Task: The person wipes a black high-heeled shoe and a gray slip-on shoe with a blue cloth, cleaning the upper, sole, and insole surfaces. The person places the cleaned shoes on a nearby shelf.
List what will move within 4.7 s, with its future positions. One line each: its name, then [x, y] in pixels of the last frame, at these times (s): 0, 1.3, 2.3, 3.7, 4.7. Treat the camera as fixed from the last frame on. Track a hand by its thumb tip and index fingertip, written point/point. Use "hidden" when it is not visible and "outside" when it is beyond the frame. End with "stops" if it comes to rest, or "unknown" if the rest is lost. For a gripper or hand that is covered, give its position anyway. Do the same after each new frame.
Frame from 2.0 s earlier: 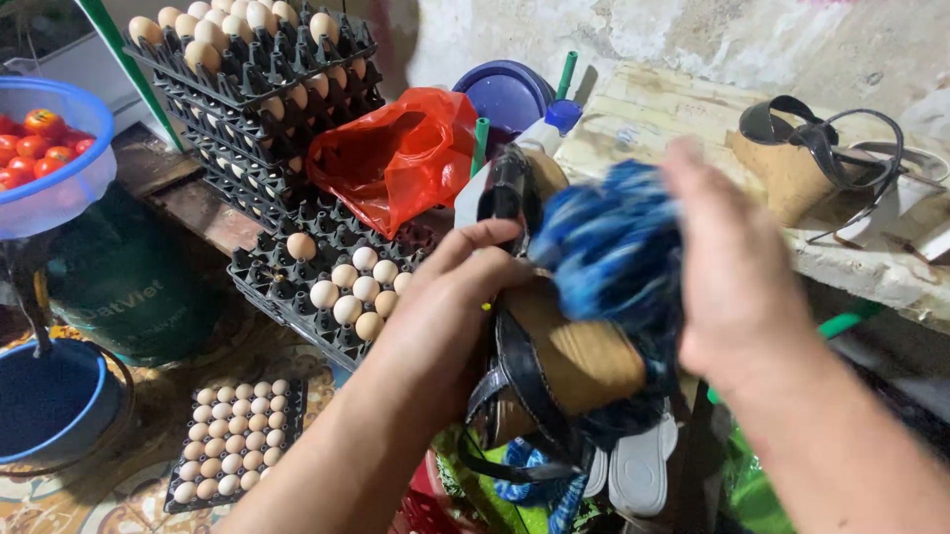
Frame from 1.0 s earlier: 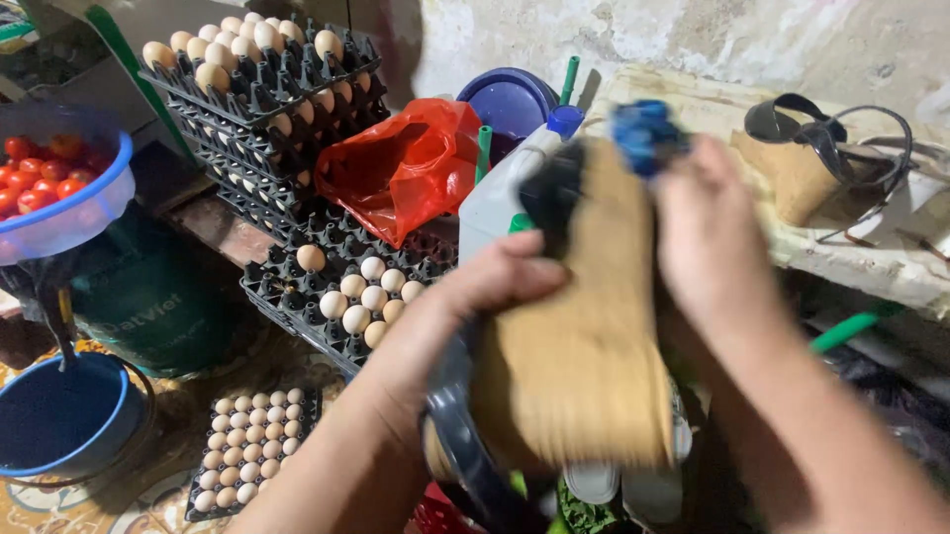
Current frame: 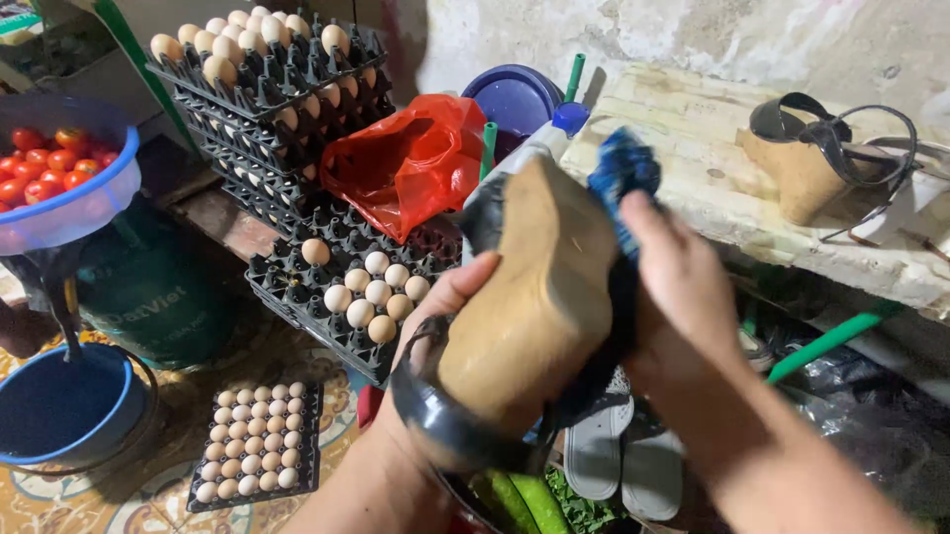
blue patterned cloth: [620, 223] [558, 330] [631, 305] [764, 268] [673, 332]
black strappy shoe with tan wedge heel: [520, 304] [471, 291] [554, 289] [637, 318] [568, 301]
left hand: [486, 268]/[551, 257] [481, 273]/[485, 252] [520, 251]/[557, 263] [591, 373]/[607, 276] [536, 298]/[535, 266]
right hand: [634, 203]/[606, 217] [540, 308]/[540, 283] [623, 256]/[613, 251] [764, 171]/[768, 162] [657, 283]/[642, 251]

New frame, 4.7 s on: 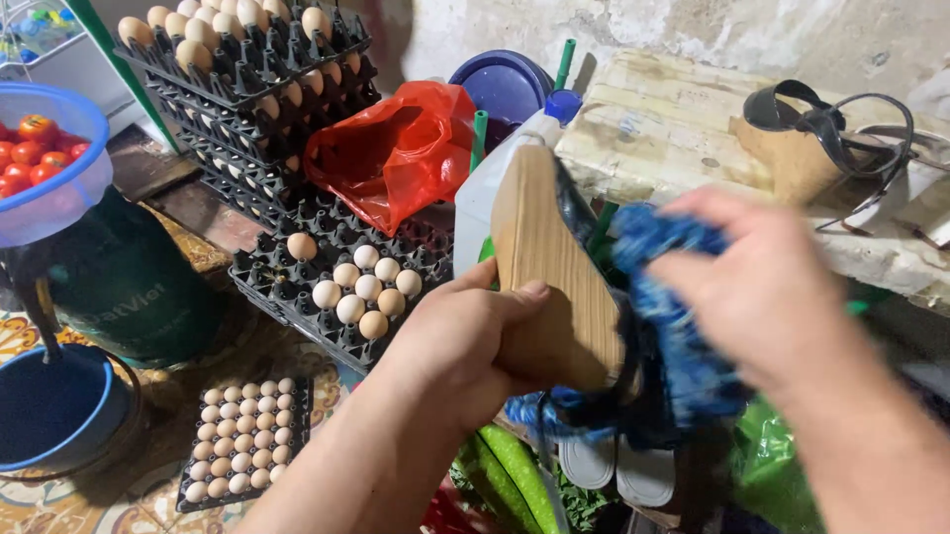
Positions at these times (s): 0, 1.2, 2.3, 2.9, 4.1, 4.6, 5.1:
blue patterned cloth: [668, 319] [614, 436] [824, 342] [863, 351] [849, 446] [757, 342] [690, 314]
black strappy shoe with tan wedge heel: [561, 289] [498, 235] [741, 219] [744, 147] stops
gray slipper with red heart charm: [586, 457] [586, 457] [586, 457] [586, 457] [555, 395] [668, 375] [656, 379]
left hand: [529, 287]/[527, 253] [431, 275]/[491, 245] [727, 218]/[712, 195] [780, 187]/[743, 166] [555, 411]/[548, 417] [662, 385]/[650, 386] [654, 397]/[645, 403]
right hand: [652, 269]/[637, 236] [657, 344]/[661, 287] [841, 238]/[812, 243] [895, 267]/[860, 254] [920, 358]/[873, 355] [771, 334]/[785, 299] [705, 342]/[704, 329]

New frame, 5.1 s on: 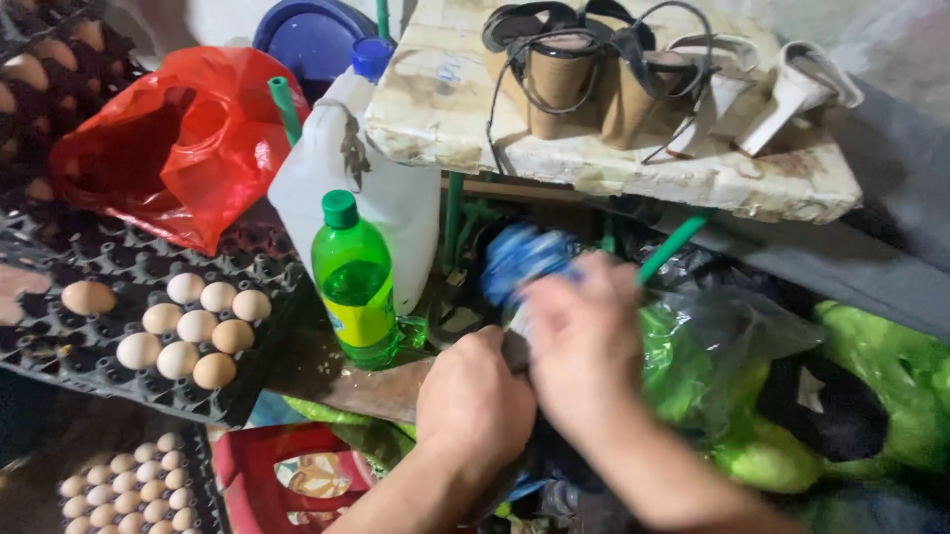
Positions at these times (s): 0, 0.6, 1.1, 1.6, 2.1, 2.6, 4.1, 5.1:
blue patterned cloth: [527, 274] [473, 279] [470, 287] [541, 258] [619, 296] [658, 284] [593, 192] [544, 242]
gray slipper with red heart charm: [517, 344] [493, 346] [507, 352] [521, 358] [525, 369] [533, 382] [513, 353] [479, 303]
left hand: [508, 373]/[505, 378] [491, 351]/[486, 353] [490, 346]/[483, 356] [481, 345]/[478, 342] [497, 361]/[490, 364] [502, 356]/[498, 361] [496, 311]/[533, 337] [428, 279]/[438, 312]
right hand: [546, 300]/[543, 287] [514, 286]/[525, 244] [510, 304]/[510, 297] [528, 282]/[549, 273] [603, 253]/[605, 253] [644, 261]/[640, 261] [578, 225]/[583, 237] [543, 292]/[539, 301]

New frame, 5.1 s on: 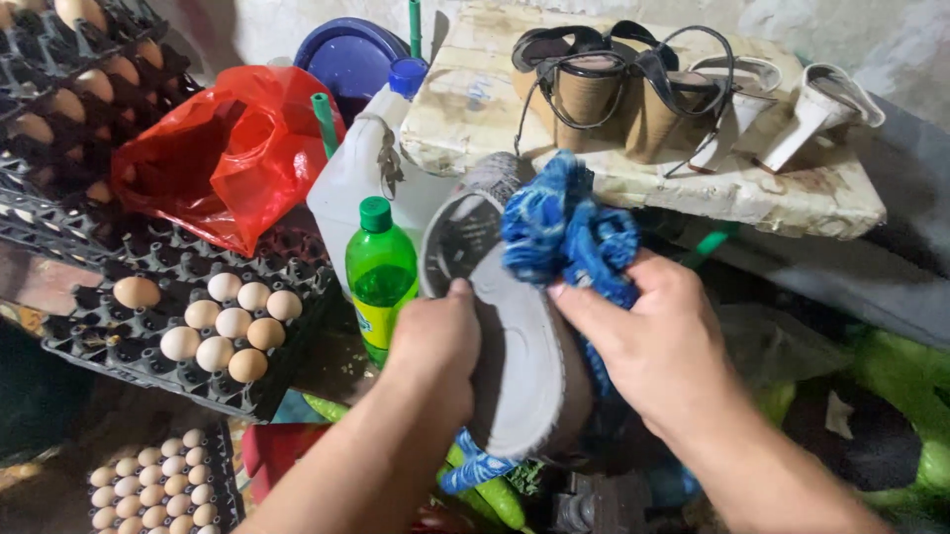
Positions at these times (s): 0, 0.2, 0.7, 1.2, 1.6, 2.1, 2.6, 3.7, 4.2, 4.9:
blue patterned cloth: [572, 252] [613, 342] [522, 456] [544, 331] [563, 385] [503, 322] [489, 326] [676, 441] [659, 433] [568, 314]
gray slipper with red heart charm: [505, 311] [486, 305] [540, 292] [482, 237] [414, 188] [476, 121] [465, 103] stops
gray slipper with pineapple charm: hidden hidden hidden hidden hidden [553, 391] [553, 391] [559, 387] [562, 375] [537, 279]
left hand: [456, 286]/[465, 319] [452, 291]/[459, 310] [541, 330]/[500, 256] [467, 275]/[470, 235] [388, 212]/[385, 184] [486, 192]/[454, 188] [461, 223]/[459, 233] [548, 396]/[561, 404] [550, 389]/[535, 380] [535, 340]/[501, 266]
right hand: [570, 299]/[565, 308] [570, 297]/[570, 307] [557, 308]/[565, 293] [557, 317]/[542, 276] [562, 278]/[560, 297] [495, 184]/[476, 217] [487, 254]/[480, 271] [688, 370]/[684, 381] [666, 364]/[658, 375] [565, 312]/[568, 275]

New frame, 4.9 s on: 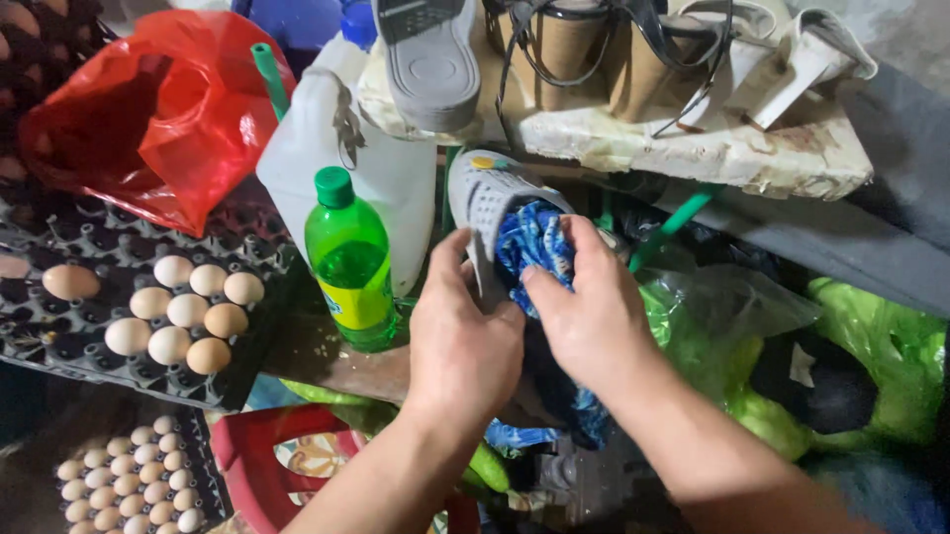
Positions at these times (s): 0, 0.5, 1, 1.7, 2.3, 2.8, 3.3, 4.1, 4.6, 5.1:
blue patterned cloth: [537, 282] [599, 397] [620, 330] [652, 322] [597, 326] [648, 323] [711, 307] [737, 278] [651, 192] [747, 52]
gray slipper with pineapple charm: [502, 245] [506, 299] [521, 329] [566, 332] [542, 382] [546, 372] [551, 362] [541, 320] [506, 270] [523, 230]
left hand: [503, 311]/[465, 231] [480, 330]/[455, 263] [490, 347]/[471, 279] [509, 371]/[497, 333] [489, 396]/[481, 401] [484, 394]/[478, 383] [506, 362]/[502, 371] [510, 295]/[497, 335] [481, 245]/[499, 235] [482, 196]/[522, 221]
right hand: [534, 280]/[537, 239] [619, 339]/[588, 320] [654, 301]/[643, 277] [664, 215]/[675, 239] [615, 290]/[607, 260] [666, 254]/[647, 224] [724, 179]/[708, 205] [707, 148]/[707, 91] [622, 176]/[644, 91] [697, 96]/[691, 84]

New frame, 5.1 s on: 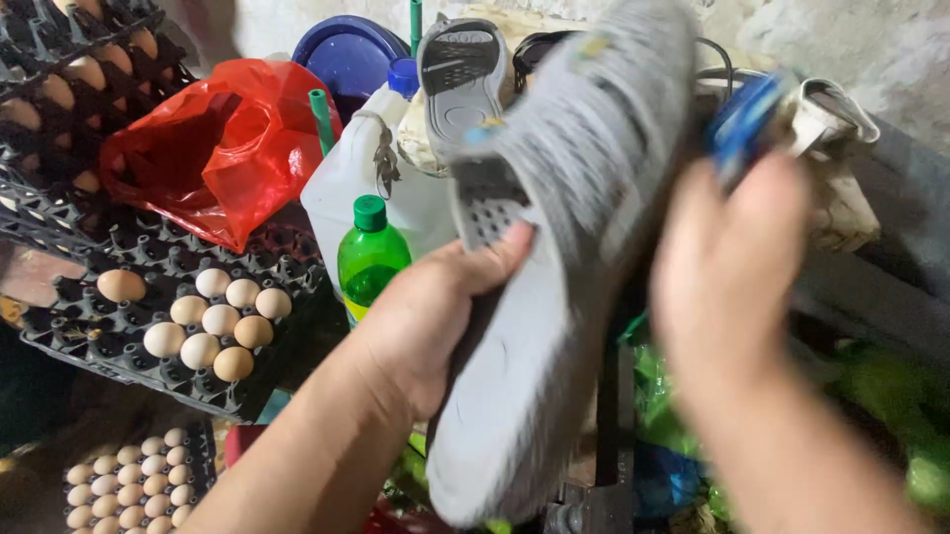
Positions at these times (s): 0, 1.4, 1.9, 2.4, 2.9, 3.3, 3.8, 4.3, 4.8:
blue patterned cloth: [742, 133] [576, 233] [554, 296] [660, 305] [649, 300] [641, 341] [608, 276] [531, 278] [386, 348]
gray slipper with pineapple charm: [549, 267] [460, 299] [460, 305] [478, 296] [488, 318] [467, 301] [509, 300] [441, 312] [325, 275]
left hand: [514, 237]/[547, 260] [541, 330]/[558, 353] [481, 316]/[493, 332] [459, 314]/[474, 329] [498, 295]/[526, 320] [491, 292]/[525, 319] [481, 257]/[508, 292] [399, 269]/[423, 294] [269, 263]/[300, 296]
right hand: [701, 166]/[696, 155] [554, 214]/[559, 136] [536, 334]/[523, 293] [708, 190]/[712, 167] [681, 216]/[683, 195] [625, 268]/[614, 250] [573, 259]/[558, 205] [496, 277]/[485, 252] [382, 394]/[357, 358]

